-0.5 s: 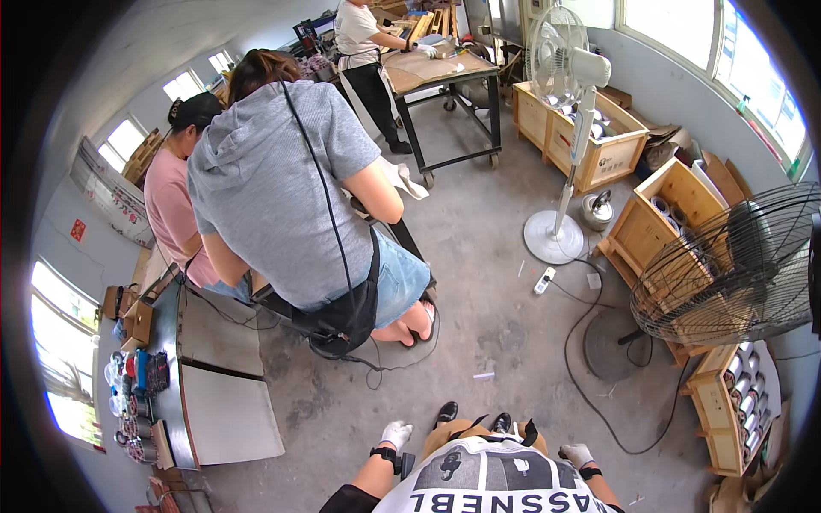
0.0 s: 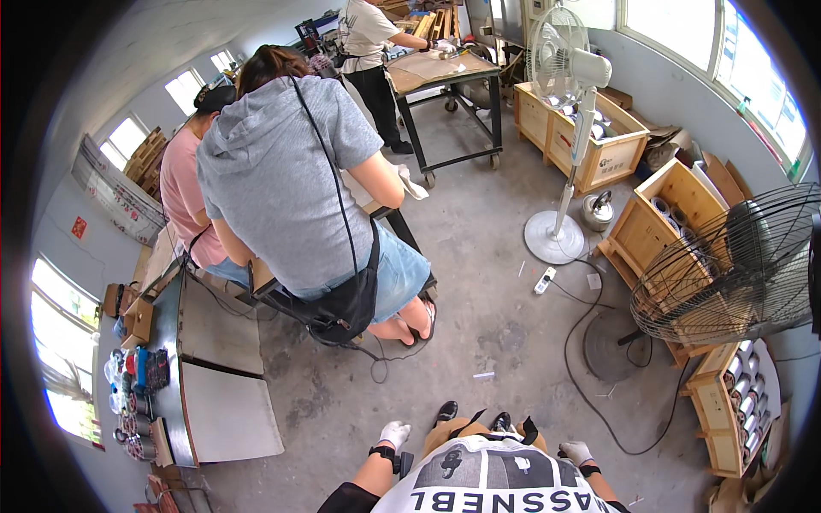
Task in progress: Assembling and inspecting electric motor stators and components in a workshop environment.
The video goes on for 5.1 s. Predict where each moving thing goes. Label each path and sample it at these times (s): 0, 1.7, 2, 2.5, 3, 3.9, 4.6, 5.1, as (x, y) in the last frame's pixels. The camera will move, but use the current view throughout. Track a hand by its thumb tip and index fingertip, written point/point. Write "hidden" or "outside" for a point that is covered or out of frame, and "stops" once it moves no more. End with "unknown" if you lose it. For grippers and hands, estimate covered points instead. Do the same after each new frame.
left hand: (408, 427)/(406, 431) outside outside outside outside outside outside outside
right hand: (561, 447)/(559, 451) (286, 429)/(283, 428) (212, 504)/(216, 502) (210, 489)/(212, 486) outside outside outside outside

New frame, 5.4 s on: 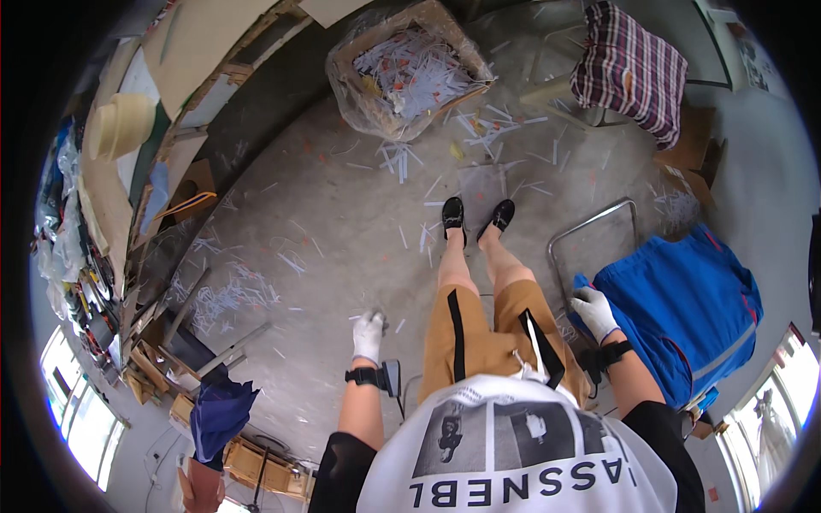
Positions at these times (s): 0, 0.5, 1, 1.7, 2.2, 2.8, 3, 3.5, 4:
clear plastic bag: (482, 194) (482, 194) (482, 199) (529, 138) (504, 139) (496, 131) (486, 134) (497, 168) (495, 169)
bunch of white paper strips and yellow scraps: (482, 130) (482, 130) (482, 130) (482, 130) (482, 130) (482, 130) (453, 130) (464, 157) (459, 158)
left hand: (379, 314)/(382, 310) (393, 405)/(396, 406) (377, 383)/(379, 384) (408, 240)/(408, 241) (408, 176)/(401, 173) (399, 162)/(393, 160) (438, 130)/(434, 128) (450, 154)/(449, 150) (471, 174)/(468, 172)
right hand: (575, 301)/(575, 297) (512, 218)/(518, 216) (509, 208)/(512, 207) (556, 148)/(555, 145) (534, 151)/(532, 149) (524, 136)/(522, 134) (516, 142)/(513, 140) (521, 188)/(518, 184) (520, 187)/(517, 184)

